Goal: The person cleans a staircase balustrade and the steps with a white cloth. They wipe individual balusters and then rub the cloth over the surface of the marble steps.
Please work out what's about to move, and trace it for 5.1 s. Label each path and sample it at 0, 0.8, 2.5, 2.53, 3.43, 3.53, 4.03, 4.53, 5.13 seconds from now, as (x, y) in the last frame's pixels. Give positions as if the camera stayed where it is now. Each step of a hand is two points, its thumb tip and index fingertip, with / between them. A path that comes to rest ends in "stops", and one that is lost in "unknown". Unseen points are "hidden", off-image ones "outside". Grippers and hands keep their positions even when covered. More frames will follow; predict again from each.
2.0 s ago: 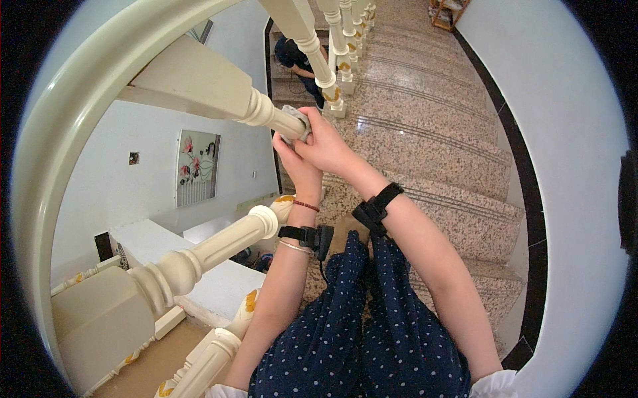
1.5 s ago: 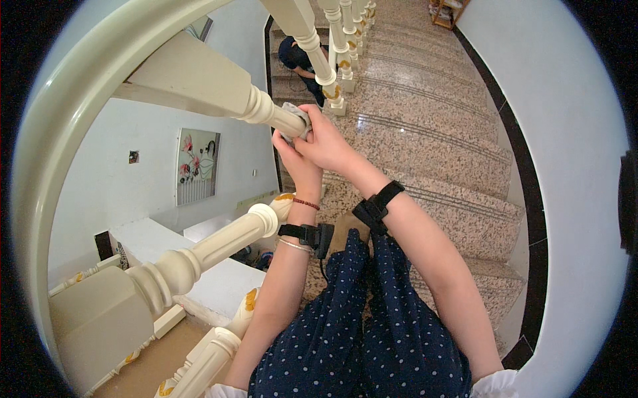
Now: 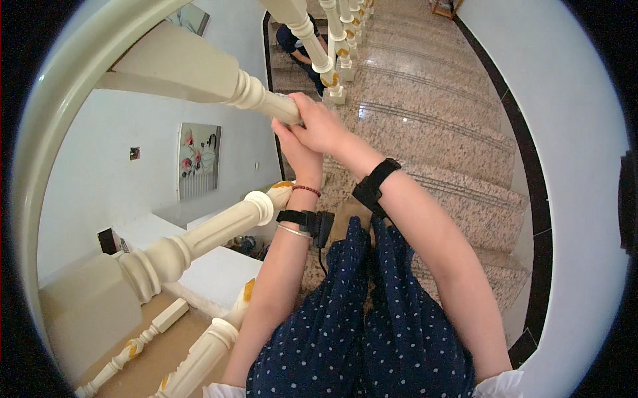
white cloth: hidden (308, 110) (369, 194) (369, 193) (373, 186) (374, 186) (371, 185) (376, 147) (375, 183)
left hand: (310, 121)/(285, 113) (310, 121)/(291, 115) (353, 188)/(353, 190) (353, 188)/(352, 189) (348, 184)/(348, 183) (348, 184)/(348, 183) (346, 184)/(344, 183) (348, 158)/(346, 152) (360, 179)/(362, 176)
right hand: (295, 124)/(292, 99) (298, 126)/(313, 113) (385, 185)/(382, 189) (385, 185)/(382, 188) (402, 176)/(393, 180) (405, 175)/(395, 180) (401, 175)/(393, 183) (417, 159)/(418, 159) (389, 186)/(389, 184)

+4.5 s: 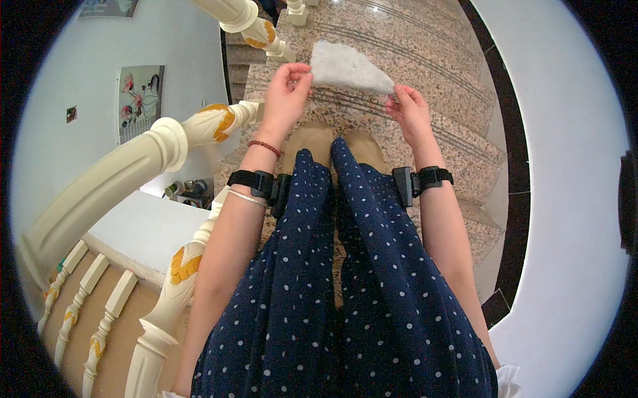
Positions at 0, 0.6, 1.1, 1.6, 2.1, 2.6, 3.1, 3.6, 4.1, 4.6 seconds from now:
white cloth: (346, 68) (341, 111) (349, 103) (346, 101) (335, 101) (341, 105) (443, 136) (490, 159) (282, 91) (476, 177)
left hand: (310, 76)/(307, 70) (322, 105)/(325, 102) (320, 104)/(322, 101) (322, 104)/(324, 102) (322, 107)/(323, 102) (328, 107)/(333, 102) (338, 104)/(344, 100) (320, 107)/(325, 103) (311, 106)/(316, 104) (313, 108)/(317, 105)
right hand: (397, 88)/(397, 88) (358, 117)/(357, 114) (377, 104)/(377, 101) (370, 104)/(370, 101) (345, 108)/(343, 100) (341, 117)/(338, 102) (450, 147)/(462, 152) (464, 134)/(479, 142) (327, 111)/(322, 99) (447, 193)/(453, 183)

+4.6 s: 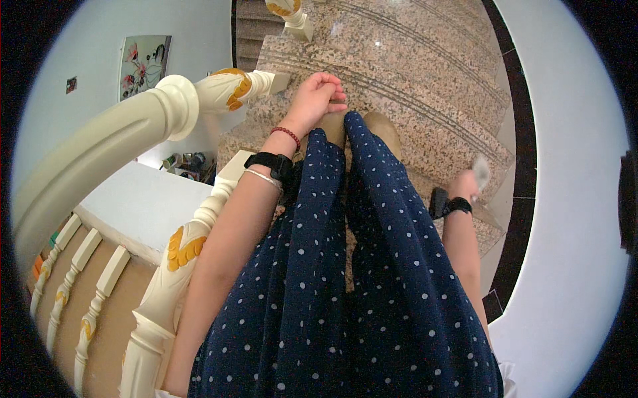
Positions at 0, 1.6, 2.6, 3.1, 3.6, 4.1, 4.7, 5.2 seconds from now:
white cloth: (480, 172) (478, 186) (443, 118) (475, 141) (323, 73) (482, 140) (355, 103) (440, 128)
right hand: (450, 185)/(456, 176) (473, 165)/(472, 160) (461, 140)/(461, 140) (447, 112)/(460, 116) (371, 89)/(364, 86) (475, 145)/(481, 154) (398, 94)/(381, 109) (452, 142)/(454, 145)

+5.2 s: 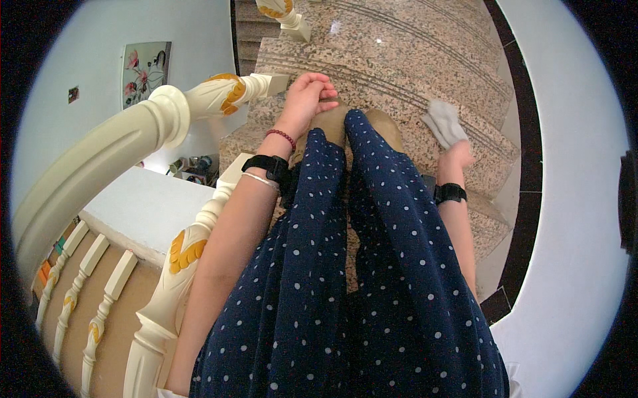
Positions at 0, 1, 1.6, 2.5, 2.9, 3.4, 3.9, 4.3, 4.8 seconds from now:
white cloth: (445, 122) (350, 97) (457, 143) (347, 89) (348, 89) (354, 85) (349, 85) stops
left hand: (323, 80)/(327, 79) (316, 84)/(321, 81) stops
right hand: (457, 136)/(460, 139) (380, 89)/(367, 95) (473, 143)/(483, 146) (379, 89)/(366, 90) (386, 91)/(378, 91) (404, 84)/(389, 85) (380, 87)/(371, 89) (358, 95)/(353, 96) (383, 86)/(368, 94)

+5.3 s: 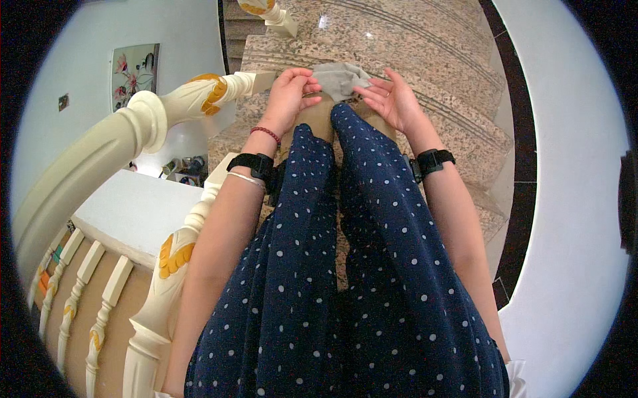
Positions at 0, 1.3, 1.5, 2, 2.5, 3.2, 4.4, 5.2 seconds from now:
white cloth: (340, 80) (344, 79) (344, 79) (346, 79) (346, 80) (345, 80) (511, 190) (309, 41)
right hand: (389, 69)/(369, 80) (398, 77)/(378, 79) (397, 79)/(380, 82) (394, 80)/(378, 82) (388, 84)/(377, 85) (394, 92)/(380, 82) (504, 156)/(515, 162) (381, 57)/(374, 49)

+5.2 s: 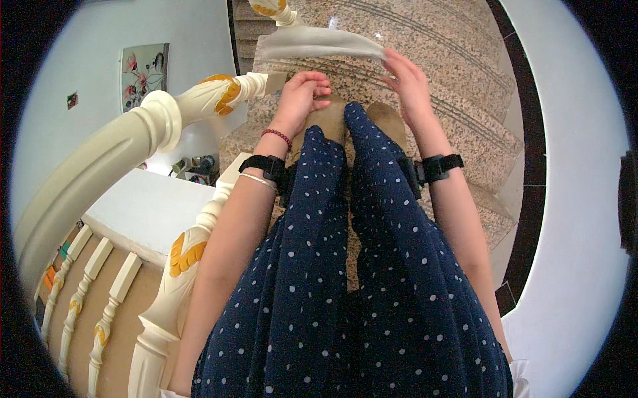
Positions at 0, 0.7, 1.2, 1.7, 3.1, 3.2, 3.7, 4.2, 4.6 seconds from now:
white cloth: (321, 43) (513, 195) (358, 70) (297, 41) (356, 73) (321, 75) (374, 73) (502, 170) (465, 123)
left hand: (318, 83)/(324, 78) (320, 82)/(329, 77) (316, 84)/(322, 78) (315, 85)/(320, 82) (309, 87)/(316, 83) stops
right hand: (392, 59)/(385, 51) (501, 155)/(514, 163) (353, 92)/(341, 88) (374, 46)/(347, 33) (361, 89)/(354, 83) (351, 80)/(333, 74) (427, 99)/(417, 96) (521, 184)/(517, 181) (435, 117)/(444, 110)

